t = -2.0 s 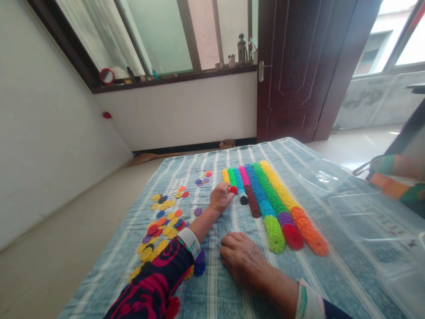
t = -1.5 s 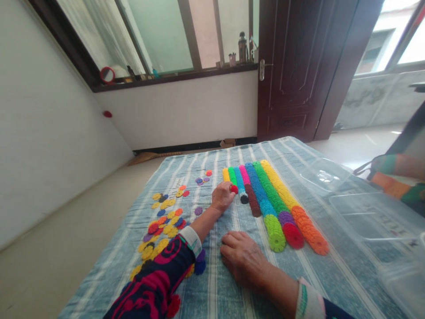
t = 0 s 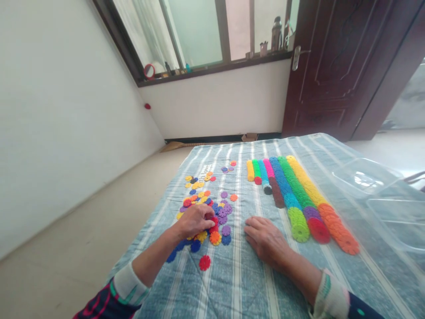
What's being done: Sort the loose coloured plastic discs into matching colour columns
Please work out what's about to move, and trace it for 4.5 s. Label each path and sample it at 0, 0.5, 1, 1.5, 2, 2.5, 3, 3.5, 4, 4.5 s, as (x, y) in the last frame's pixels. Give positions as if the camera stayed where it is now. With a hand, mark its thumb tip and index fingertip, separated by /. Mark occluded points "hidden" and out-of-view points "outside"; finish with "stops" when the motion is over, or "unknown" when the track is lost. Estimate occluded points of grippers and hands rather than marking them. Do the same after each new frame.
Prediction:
red plastic disc: (214, 222) (213, 221) (245, 189) (258, 179) stops
left hand: (211, 223)/(213, 223) (211, 223)/(209, 220) (241, 190)/(243, 192) (254, 179)/(258, 180) (250, 179)/(252, 178) (212, 211)/(212, 216) (209, 233)/(214, 234) (211, 238)/(211, 235) (213, 236)/(215, 233) (212, 234)/(213, 233)

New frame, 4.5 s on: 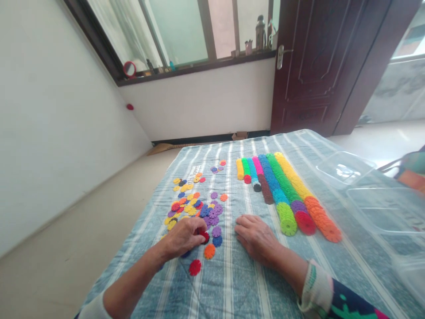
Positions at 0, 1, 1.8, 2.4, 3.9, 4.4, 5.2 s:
red plastic disc: (205, 237) (248, 178) (247, 181) (247, 181) (247, 181) (247, 181) hidden
red plastic disc: hidden hidden hidden hidden (186, 233) (187, 222) (247, 179)
left hand: (202, 238)/(203, 238) (245, 178)/(248, 179) (223, 191)/(225, 194) (179, 230)/(178, 235) (188, 237)/(190, 235) (189, 221)/(187, 224) (243, 180)/(246, 181)

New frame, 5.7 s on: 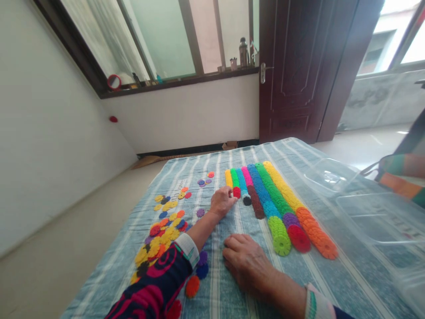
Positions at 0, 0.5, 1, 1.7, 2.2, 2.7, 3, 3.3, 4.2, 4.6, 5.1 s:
red plastic disc: (155, 231) (155, 231) (152, 232) (149, 234) (148, 237) (145, 237) (200, 214) (240, 204) (245, 203) (247, 201) (237, 193)
left hand: (234, 198)/(232, 197) (236, 197)/(234, 196) (174, 219)/(175, 223) (159, 233)/(159, 234) (154, 234)/(147, 237) (152, 232)/(144, 236) (200, 211)/(197, 215) (239, 203)/(238, 206) (244, 202)/(243, 206) (246, 200)/(245, 204) (233, 194)/(232, 196)

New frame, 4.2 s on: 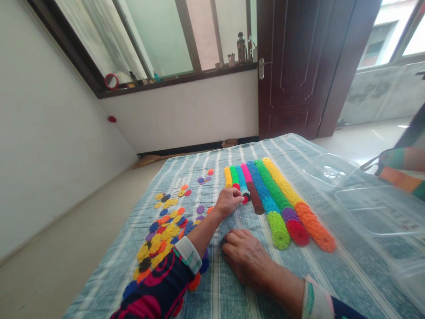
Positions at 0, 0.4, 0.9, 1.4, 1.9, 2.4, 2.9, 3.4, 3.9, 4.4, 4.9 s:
red plastic disc: (244, 199) (246, 197) (236, 190) stops
left hand: (244, 199)/(243, 202) (245, 196)/(245, 200) (232, 191)/(232, 192) (233, 190)/(234, 192) (189, 213)/(191, 216) (156, 233)/(155, 232) (155, 233)/(154, 232) (160, 231)/(156, 232) (159, 229)/(153, 231) (158, 229)/(151, 231) (156, 227)/(154, 229)

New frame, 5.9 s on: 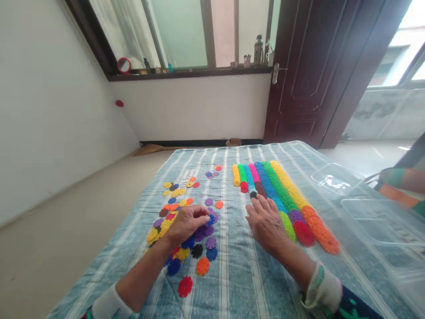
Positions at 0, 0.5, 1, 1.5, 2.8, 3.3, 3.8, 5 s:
black plastic disc: (253, 195) (253, 195) (253, 195) (253, 196) (226, 221) stops
dark blue plastic disc: (211, 220) (211, 222) (211, 222) (212, 222) (210, 220) (212, 217) (252, 194) (254, 197)
left hand: (211, 218)/(211, 219) (211, 220)/(212, 220) (211, 221)/(212, 221) (211, 221)/(212, 220) (210, 219)/(210, 218) (212, 216)/(213, 216) (248, 194)/(251, 195) (240, 194)/(241, 197)
right hand: (249, 214)/(246, 212) (255, 196)/(254, 195) (255, 197)/(254, 194) (257, 197)/(255, 196) (239, 241)/(238, 239) (241, 244)/(241, 244) stops

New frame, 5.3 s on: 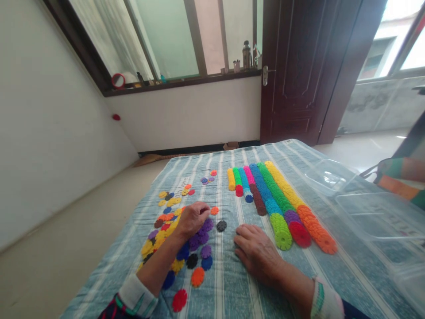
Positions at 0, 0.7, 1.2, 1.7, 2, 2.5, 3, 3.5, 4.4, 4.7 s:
red plastic disc: hidden hidden hidden hidden hidden hidden hidden (168, 230) (239, 192) (238, 192)
left hand: (210, 212)/(210, 216) (194, 220)/(195, 224) (194, 220)/(196, 224) (195, 221)/(196, 224) (177, 214)/(179, 215) (165, 232)/(166, 232) (166, 233)/(165, 236) (169, 230)/(165, 232) (236, 192)/(239, 193) (235, 194)/(236, 191)

